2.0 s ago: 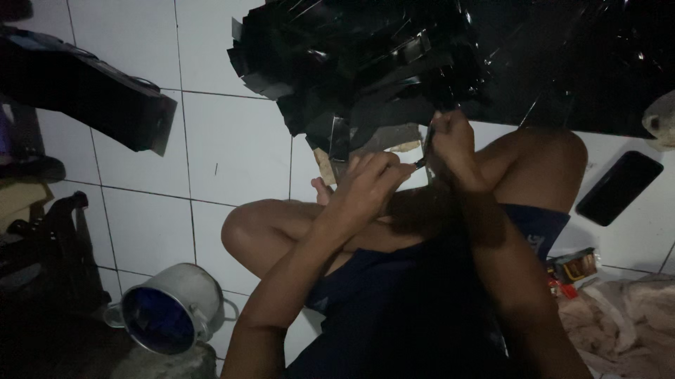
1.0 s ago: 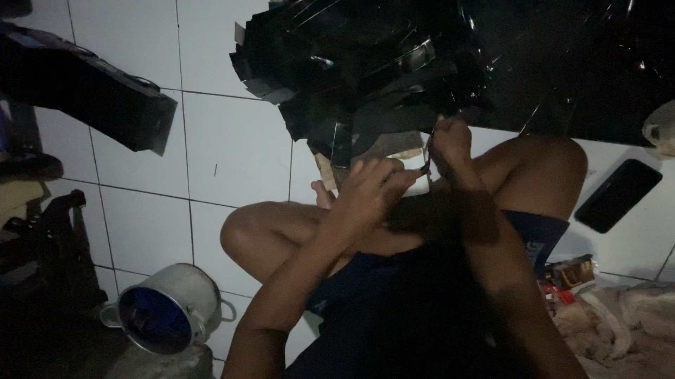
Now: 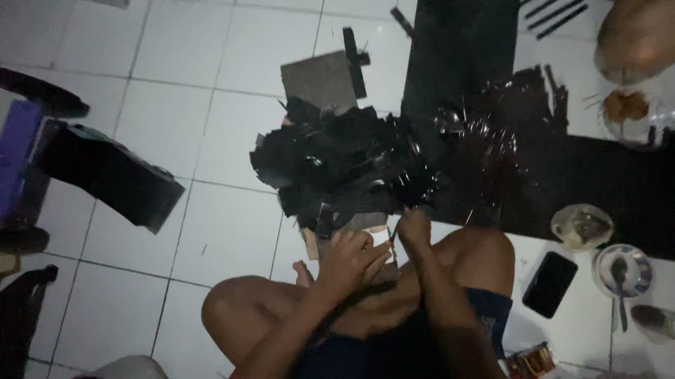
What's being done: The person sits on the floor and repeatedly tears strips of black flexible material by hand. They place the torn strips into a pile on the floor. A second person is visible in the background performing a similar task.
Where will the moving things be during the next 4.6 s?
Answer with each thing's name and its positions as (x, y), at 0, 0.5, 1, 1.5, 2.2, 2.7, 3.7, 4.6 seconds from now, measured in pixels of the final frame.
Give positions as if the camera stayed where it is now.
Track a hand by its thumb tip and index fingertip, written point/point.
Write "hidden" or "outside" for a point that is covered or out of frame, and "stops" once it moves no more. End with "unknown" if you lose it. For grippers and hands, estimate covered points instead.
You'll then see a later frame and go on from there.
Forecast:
narrow black plastic strip: (393, 236) (422, 223) (434, 247) (427, 318) (387, 341) (375, 364) (473, 249) (466, 237)
left hand: (385, 258)/(388, 246) (380, 268)/(380, 258) (378, 261)/(381, 230) (379, 315)/(383, 307) (368, 359)/(371, 347) outside/(374, 345) (311, 242)/(311, 214) (315, 215)/(311, 181)
right hand: (404, 207)/(406, 213) (472, 197)/(470, 205) (492, 256)/(492, 258) (484, 345)/(485, 341) (393, 363)/(384, 348) outside/(375, 363) (470, 234)/(469, 218) (339, 220)/(340, 190)

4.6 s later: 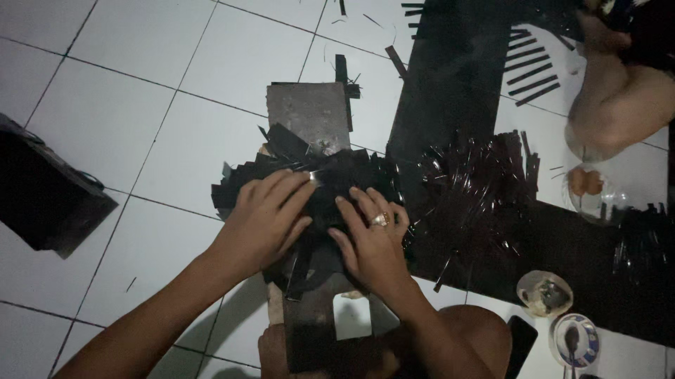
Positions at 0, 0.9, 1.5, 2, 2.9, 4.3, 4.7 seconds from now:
narrow black plastic strip: hidden hidden hidden hidden (338, 285) (316, 283) (312, 293)
left hand: (307, 223)/(311, 182) (323, 169)/(322, 137) (320, 162)/(315, 133) (324, 160)/(328, 136) (298, 307)/(323, 285) (354, 299)/(357, 275) (354, 304)/(356, 280)
right hand: (332, 233)/(339, 198) (363, 282)/(365, 264) (381, 307)/(376, 292) (362, 312)/(365, 292) (369, 306)/(359, 287) (366, 289)/(365, 274) (364, 294)/(362, 283)

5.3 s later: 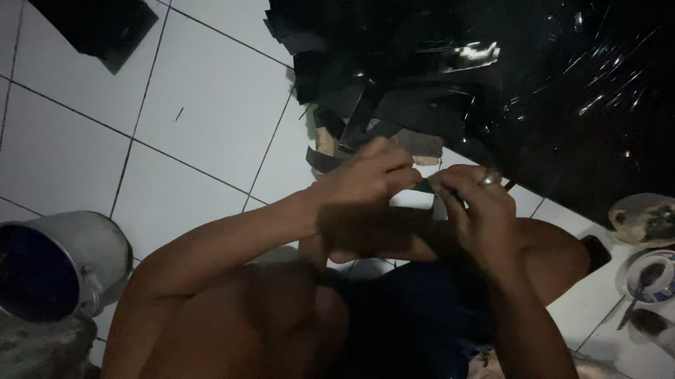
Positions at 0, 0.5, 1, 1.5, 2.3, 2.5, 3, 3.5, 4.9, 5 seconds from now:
narrow black plastic strip: (371, 176) (372, 176) (373, 182) (371, 186) (422, 186) (422, 187) (428, 178) (441, 170) (358, 175) (350, 172)
left hand: (401, 190)/(413, 181) (404, 197)/(411, 188) (403, 216)/(416, 188) (407, 241)/(419, 193) (398, 207)/(414, 189) (398, 199)/(416, 187) (403, 192)/(418, 185) (397, 196)/(414, 188) (341, 187)/(372, 168) (338, 185)/(364, 166)
right hand: (441, 190)/(438, 176) (447, 207)/(430, 183) (441, 177)/(438, 182) (450, 176)/(440, 180) (458, 156)/(443, 170) (457, 153)/(442, 163) (457, 153)/(447, 161) (470, 166)/(460, 169) (438, 208)/(438, 195) (427, 198)/(429, 186)

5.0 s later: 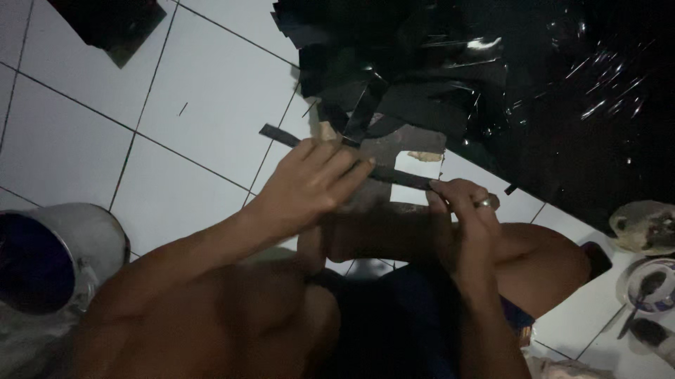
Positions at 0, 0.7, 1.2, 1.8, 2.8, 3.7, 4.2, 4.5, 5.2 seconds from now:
narrow black plastic strip: (353, 164) (365, 177) (385, 151) (422, 183) (436, 186) (489, 187) (403, 155) (350, 158) (358, 172)
left hand: (341, 178)/(367, 158) (426, 216)/(439, 174) (368, 117)/(364, 99) (398, 201)/(413, 179) (400, 223)/(424, 189) (460, 197)/(465, 188) (388, 142)/(380, 132) (307, 151)/(273, 103) (403, 238)/(416, 188)
right hand: (431, 192)/(433, 180) (448, 197)/(452, 186) (442, 222)/(446, 197) (457, 178)/(464, 170) (446, 159)/(443, 178) (524, 167)/(522, 178) (430, 205)/(427, 189) (436, 193)/(434, 184) (442, 203)/(448, 187)

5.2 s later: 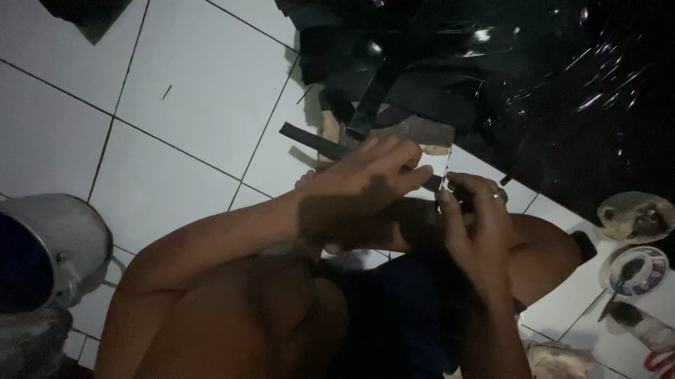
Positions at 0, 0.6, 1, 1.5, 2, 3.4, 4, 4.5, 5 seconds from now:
narrow black plastic strip: (359, 159) (472, 188) (438, 175) (441, 181) (442, 176) (470, 202) (365, 165) (359, 161) (349, 164)
left hand: (406, 227)/(419, 176) (475, 206)/(460, 198) (438, 175)/(450, 121) (411, 188)/(420, 177) (407, 191)/(423, 182) (456, 216)/(497, 185) (386, 186)/(409, 161) (395, 189)/(403, 169) (410, 193)/(421, 177)
right hand: (444, 192)/(450, 175) (451, 222)/(472, 197) (454, 208)/(452, 187) (483, 185)/(494, 186) (455, 169)/(448, 167) (497, 186)/(502, 177) (435, 187)/(437, 177) (442, 186)/(443, 170) (434, 191)/(435, 174)

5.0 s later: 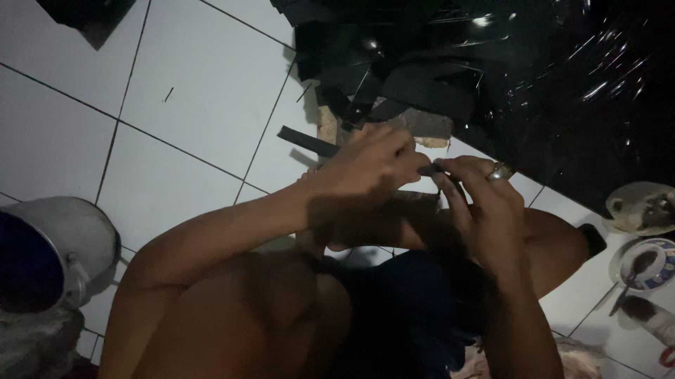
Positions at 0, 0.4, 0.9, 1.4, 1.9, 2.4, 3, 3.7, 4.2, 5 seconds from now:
narrow black plastic strip: (353, 156) (353, 157) (368, 158) (357, 168) (368, 167) (384, 169) (437, 166) (437, 160) (443, 153) (448, 153)
left hand: (415, 184)/(427, 167) (419, 182)/(426, 173) (404, 201)/(420, 177) (421, 188)/(434, 174) (415, 205)/(435, 180) (418, 183)/(436, 175) (430, 181)/(438, 172) (433, 180)/(439, 171) (434, 176)/(439, 168) (437, 174)/(445, 167)
right hand: (440, 181)/(441, 164) (448, 186)/(443, 169) (458, 191)/(455, 177) (452, 158)/(441, 169) (459, 154)/(446, 168) (470, 148)/(455, 165) (467, 138)/(452, 151) (459, 131)/(447, 143) (465, 126)/(452, 136) (474, 131)/(464, 137)

